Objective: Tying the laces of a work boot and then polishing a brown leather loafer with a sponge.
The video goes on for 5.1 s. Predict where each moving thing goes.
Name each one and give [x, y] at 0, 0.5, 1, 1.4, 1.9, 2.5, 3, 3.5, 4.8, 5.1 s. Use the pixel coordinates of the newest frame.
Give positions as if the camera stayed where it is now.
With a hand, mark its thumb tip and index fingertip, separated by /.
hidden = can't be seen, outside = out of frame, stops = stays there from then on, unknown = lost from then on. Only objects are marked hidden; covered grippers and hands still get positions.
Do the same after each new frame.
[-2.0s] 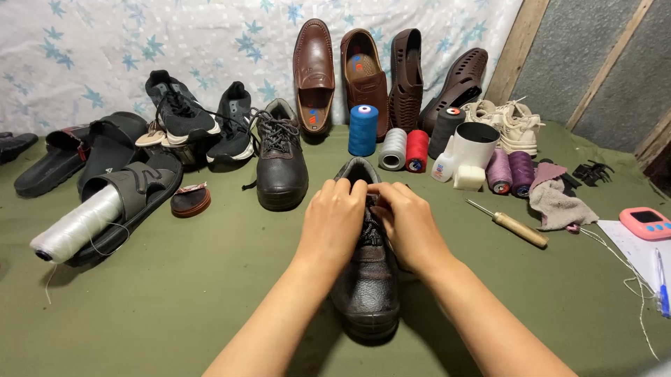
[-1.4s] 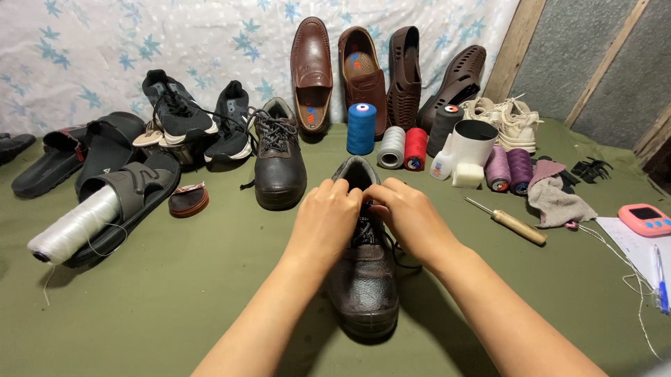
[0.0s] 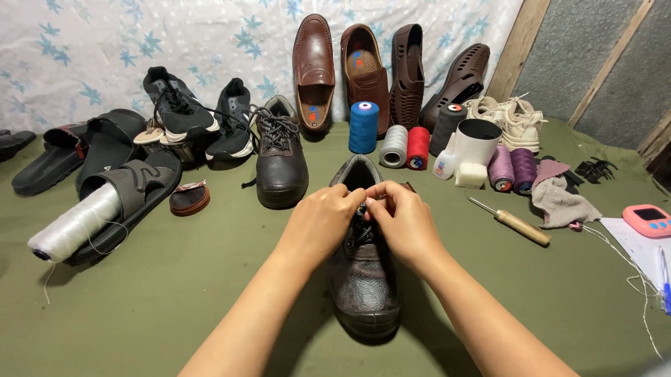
black speckled boot lace: [364, 209] [353, 210] [352, 210] [351, 210] [353, 209] [354, 209] [364, 207] [365, 228] stops
left hand: [348, 202]/[353, 204] [348, 206]/[351, 206] [348, 207]/[351, 204] [347, 209]/[353, 204] [350, 210]/[348, 211] [352, 204]/[349, 202] [355, 205]/[352, 200] [355, 248]/[369, 236] [369, 255]/[376, 255] [361, 260]/[365, 252]
right hand: [368, 201]/[364, 197] [362, 208]/[357, 202] [358, 212]/[358, 205] [359, 212]/[356, 204] [359, 210]/[356, 203] [361, 208]/[357, 204] [381, 199]/[382, 199] [371, 245]/[374, 246] [369, 255]/[370, 257] [359, 263]/[364, 264]

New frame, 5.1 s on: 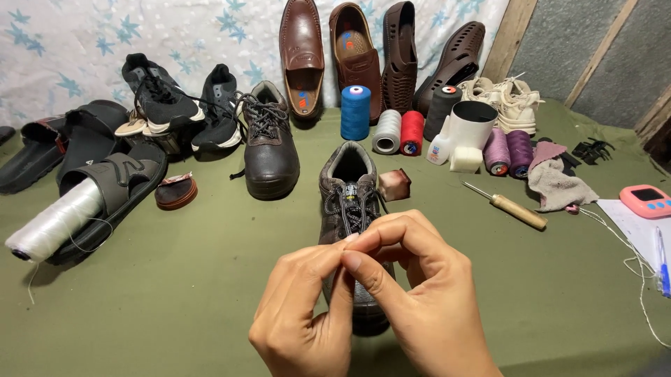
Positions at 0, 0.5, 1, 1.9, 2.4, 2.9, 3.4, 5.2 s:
black speckled boot lace: [351, 223] [351, 222] [349, 222] [385, 252] [380, 239] [373, 235] [355, 261] [373, 236]
left hand: [349, 252]/[354, 243] [333, 242]/[333, 238] [327, 241]/[329, 234] [438, 327]/[435, 323] [422, 332]/[421, 323] [324, 216]/[366, 225] [355, 193]/[369, 195] [373, 361]/[396, 277]
right hand: [349, 255]/[353, 256] [356, 254]/[348, 255] [349, 255]/[337, 244] [378, 201]/[316, 228] [350, 169]/[333, 164] [367, 250]/[358, 296] [352, 334]/[327, 351] [369, 244]/[338, 250]

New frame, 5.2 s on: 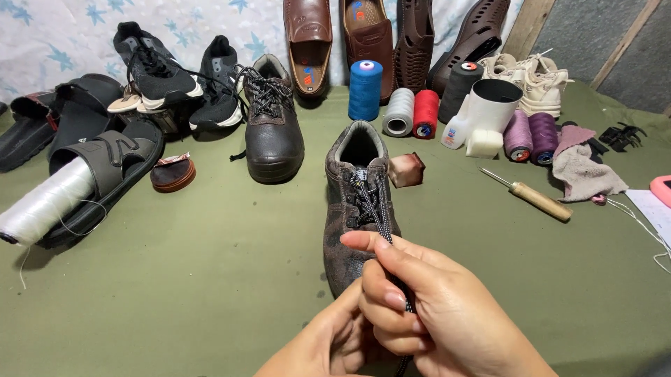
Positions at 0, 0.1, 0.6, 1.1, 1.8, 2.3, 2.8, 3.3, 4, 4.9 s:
black speckled boot lace: [384, 228] [381, 230] [375, 243] [366, 242] [365, 243] [351, 233] [345, 235] [346, 234] [352, 233] [371, 234]
left hand: [385, 376]/[407, 273] [366, 371]/[400, 268] [316, 186]/[397, 193] [322, 166]/[379, 184] [329, 185]/[378, 194] [347, 208]/[362, 225] [343, 208]/[353, 225] [344, 207]/[353, 222] [351, 207]/[364, 222] [352, 204]/[367, 226]
right hand: [379, 237]/[344, 242] [377, 240]/[343, 244] [369, 271]/[333, 286] [359, 294]/[337, 315] [352, 317]/[360, 352] [341, 332]/[351, 353] [419, 286]/[402, 298] [460, 263]/[442, 269] [396, 222]/[368, 241] [371, 193]/[368, 196]

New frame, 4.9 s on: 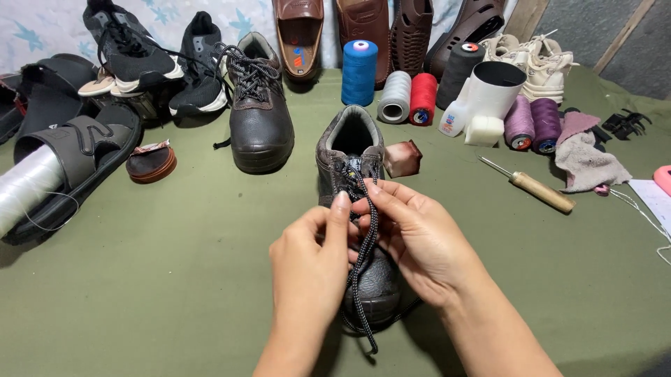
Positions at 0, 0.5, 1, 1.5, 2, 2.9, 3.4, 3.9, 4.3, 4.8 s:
black speckled boot lace: [368, 230] [367, 219] [362, 216] [362, 214] [356, 210] [358, 199] [368, 198] [369, 196] [372, 195] [365, 176]
left hand: [347, 198]/[363, 221] [358, 181]/[363, 192] [356, 185]/[361, 189] [358, 184]/[367, 203] [341, 198]/[341, 197] [348, 196]/[356, 193] [362, 203]/[362, 206] [366, 206]/[364, 209] [374, 209]/[372, 206] [340, 184]/[346, 182]
right hand: [368, 186]/[364, 189] [362, 196]/[362, 196] [356, 203]/[356, 204] [348, 223]/[350, 232] [370, 207]/[360, 221] [360, 201]/[355, 192] [378, 189]/[379, 188] [374, 201]/[376, 184] [391, 192]/[393, 192] [419, 153]/[423, 154]

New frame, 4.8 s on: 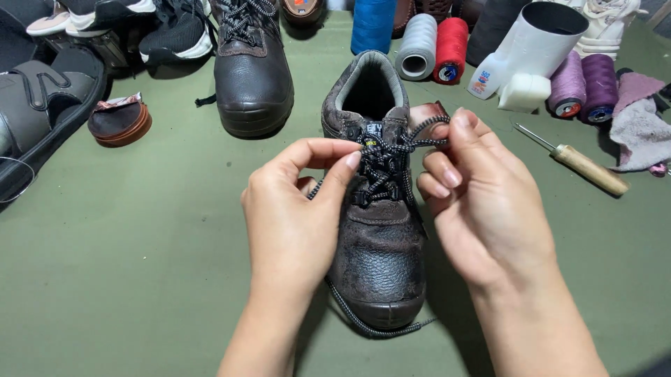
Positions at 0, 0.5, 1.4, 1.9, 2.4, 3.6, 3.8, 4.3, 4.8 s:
black speckled boot lace: [386, 148] [378, 134] [372, 136] [368, 132] [368, 127] [376, 121] [376, 120] [379, 122] [382, 133]
left hand: [353, 157]/[360, 155] [297, 147]/[302, 146] [309, 152]/[316, 173] [297, 103]/[323, 121] [342, 107]/[360, 102] [387, 129]/[341, 80] [384, 127]/[364, 116] [381, 130]/[373, 126] [371, 147]/[371, 130]
right hand: [459, 119]/[464, 120] [563, 118]/[570, 89] [406, 158]/[409, 147] [418, 119]/[415, 141] [392, 116]/[392, 87] [385, 124]/[384, 118] [396, 118]/[387, 116] [389, 114]/[397, 107] [380, 144]/[396, 109]

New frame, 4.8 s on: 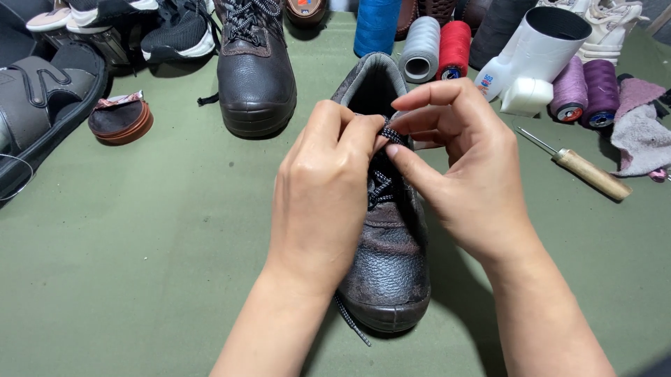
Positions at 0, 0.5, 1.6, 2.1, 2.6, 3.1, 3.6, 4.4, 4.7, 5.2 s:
left hand: [375, 149]/[376, 131] [385, 139]/[381, 134] [373, 130]/[386, 141] [380, 132]/[391, 141] [354, 123]/[350, 109] [339, 122]/[328, 101] [331, 122]/[300, 84] [331, 130]/[324, 122] [354, 150]/[326, 135] [349, 142]/[343, 118]
right hand: [385, 145]/[402, 110] [414, 142]/[413, 140] [389, 148]/[396, 132] [392, 149]/[406, 141] [425, 134]/[442, 139] [443, 138]/[456, 143] [445, 139]/[460, 141] [432, 146]/[440, 143] [432, 149]/[453, 113] [417, 159]/[427, 131]

